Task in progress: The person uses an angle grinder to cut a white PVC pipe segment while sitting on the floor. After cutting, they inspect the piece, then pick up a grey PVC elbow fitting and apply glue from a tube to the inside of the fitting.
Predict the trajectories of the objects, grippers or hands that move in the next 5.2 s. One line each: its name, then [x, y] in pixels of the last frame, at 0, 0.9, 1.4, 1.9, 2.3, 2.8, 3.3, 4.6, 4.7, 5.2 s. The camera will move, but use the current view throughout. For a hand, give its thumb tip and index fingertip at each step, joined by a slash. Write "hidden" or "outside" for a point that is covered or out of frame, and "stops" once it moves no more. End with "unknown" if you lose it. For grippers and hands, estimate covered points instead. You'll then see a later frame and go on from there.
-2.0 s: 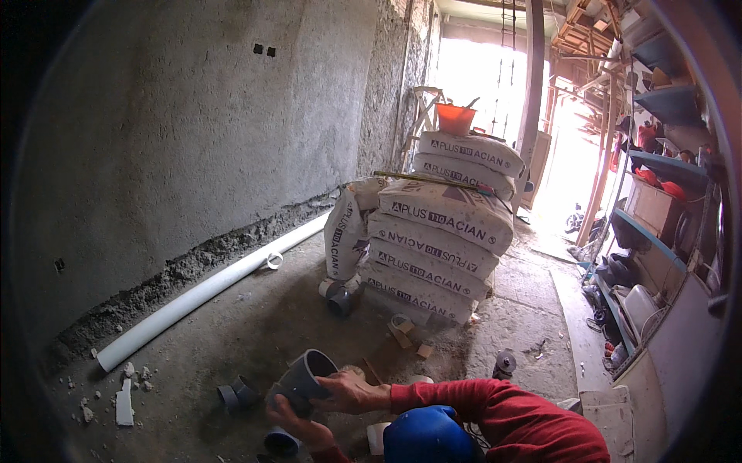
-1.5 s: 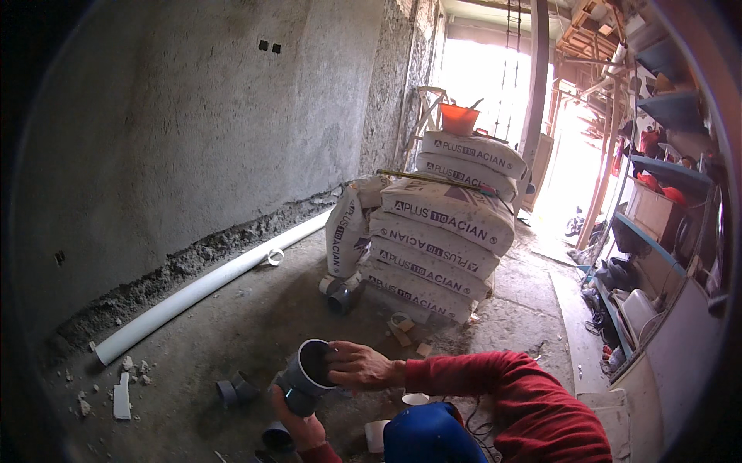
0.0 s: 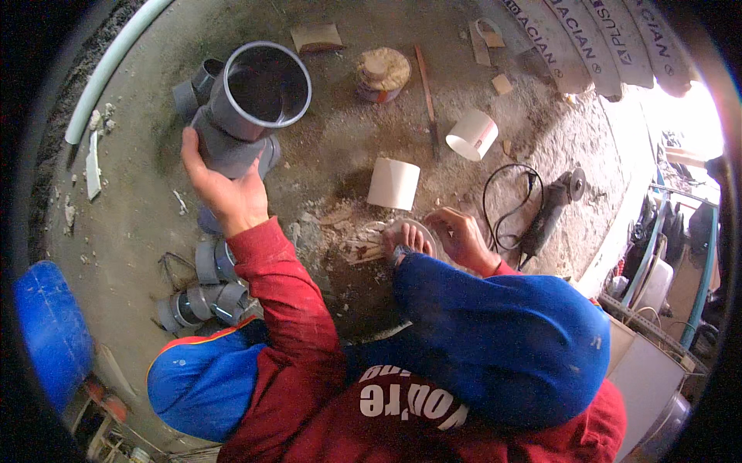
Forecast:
grey PVC elbow fitting: [249, 106] [256, 99] [185, 143] [232, 123] [245, 114] [271, 101] [257, 108] [228, 117] [218, 119] [197, 137]
left hand: [186, 133]/[200, 117] [184, 138]/[215, 110] [131, 191]/[153, 147] [168, 158]/[192, 123] [176, 150]/[203, 119] [203, 148]/[227, 119] [192, 151]/[222, 120] [172, 166]/[202, 134] [165, 169]/[196, 135] [152, 176]/[184, 151]
right hand: [435, 227]/[433, 225] [414, 234]/[416, 212] [441, 233]/[448, 213] [436, 233]/[450, 231] [436, 246]/[438, 232] [451, 246]/[458, 239] [467, 254]/[474, 253] [473, 233]/[485, 239] [475, 230]/[487, 237] [489, 175]/[503, 189]

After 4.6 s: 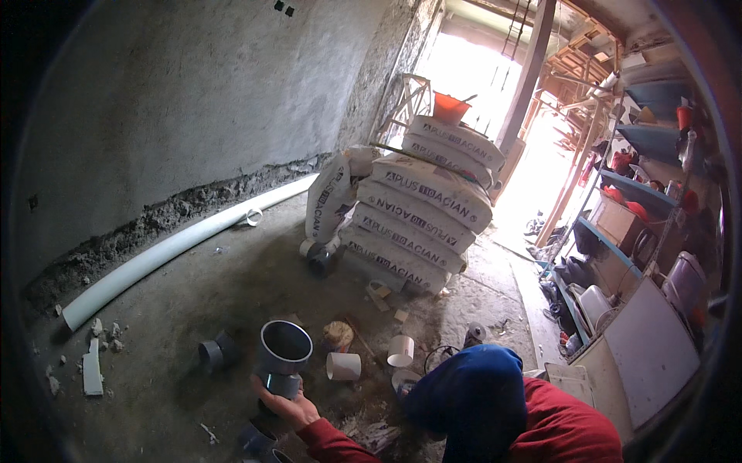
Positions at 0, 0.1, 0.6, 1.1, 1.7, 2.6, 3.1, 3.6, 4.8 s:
grey PVC elbow fitting: [283, 358] [278, 358] [267, 367] [307, 368] [333, 373] [323, 369] [336, 380] [312, 380] [318, 375]
short white PVC pipe segment: [343, 366] [343, 366] [343, 366] [345, 362] [376, 332] [367, 355] [365, 356] [365, 344] [371, 348]
left hand: [249, 382]/[255, 371] [246, 381]/[253, 371] [239, 383]/[246, 379] [296, 370]/[271, 378] [309, 382]/[292, 392] [290, 380]/[299, 372] [306, 398]/[309, 392] [298, 406]/[296, 399] [322, 390]/[293, 379]
right hand: [436, 396]/[446, 394] [435, 393]/[446, 392] [421, 359]/[434, 361] [358, 366]/[363, 365] [382, 351]/[381, 349] [369, 359]/[366, 363] [357, 362]/[352, 353] [369, 356]/[364, 352] [370, 381]/[362, 376]

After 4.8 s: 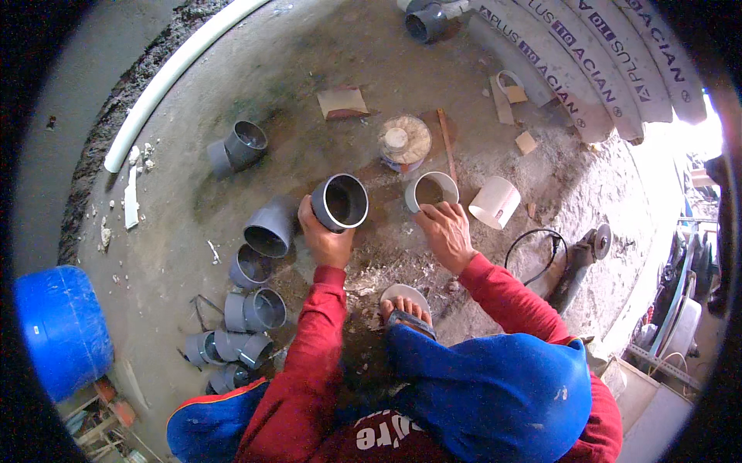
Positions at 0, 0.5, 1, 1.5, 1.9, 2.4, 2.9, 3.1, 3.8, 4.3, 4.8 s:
short white PVC pipe segment: [432, 193] [449, 181] stops
metal can of PVC glue: [403, 145] [403, 145] [398, 145] [419, 235] [361, 193] [293, 196] [265, 197] [258, 194] [253, 185] [260, 177] [255, 183]
white glue cap with applicator: [395, 139] [395, 139] [409, 129] [434, 245] [395, 198] [344, 199] [304, 201] [299, 187] [332, 173] [358, 178] [376, 178]
left hand: [352, 216]/[309, 196] [349, 216]/[310, 191] [405, 239]/[365, 213] [440, 265]/[396, 204] [375, 199]/[348, 165] [312, 228]/[296, 151] [265, 218]/[260, 153] [259, 206]/[246, 155] [277, 202]/[232, 150] [277, 199]/[233, 146] [269, 206]/[228, 152]
right hand: [425, 226]/[417, 215] [440, 192]/[440, 179] [401, 145]/[404, 124] [437, 261]/[425, 233] [384, 199]/[407, 194] [364, 219]/[337, 194] [329, 212]/[300, 178] [317, 206]/[294, 170] [348, 182]/[334, 148] [381, 172]/[360, 158] [383, 180]/[367, 160]

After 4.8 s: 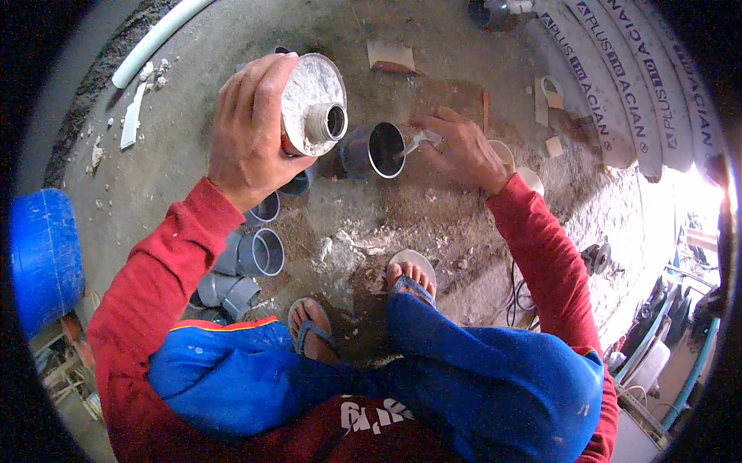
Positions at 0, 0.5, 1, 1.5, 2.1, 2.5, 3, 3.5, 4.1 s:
white glue cap with applicator: [424, 139] [414, 153] [421, 126] [423, 161] [388, 121] [348, 122] [374, 102] [404, 114] [438, 139]
left hand: [310, 136]/[299, 55] [304, 141]/[290, 57] [300, 142]/[281, 56] [299, 141]/[280, 57] [315, 132]/[307, 64] [304, 107]/[310, 56] [315, 121]/[305, 54] [319, 133]/[289, 47] [318, 137]/[277, 46]
right hand: [428, 144]/[416, 119] [418, 161]/[404, 142] [424, 127]/[426, 114] [424, 167]/[415, 142] [396, 143]/[400, 92] [361, 146]/[347, 98] [382, 118]/[379, 78] [433, 113]/[409, 100] [445, 139]/[444, 124]

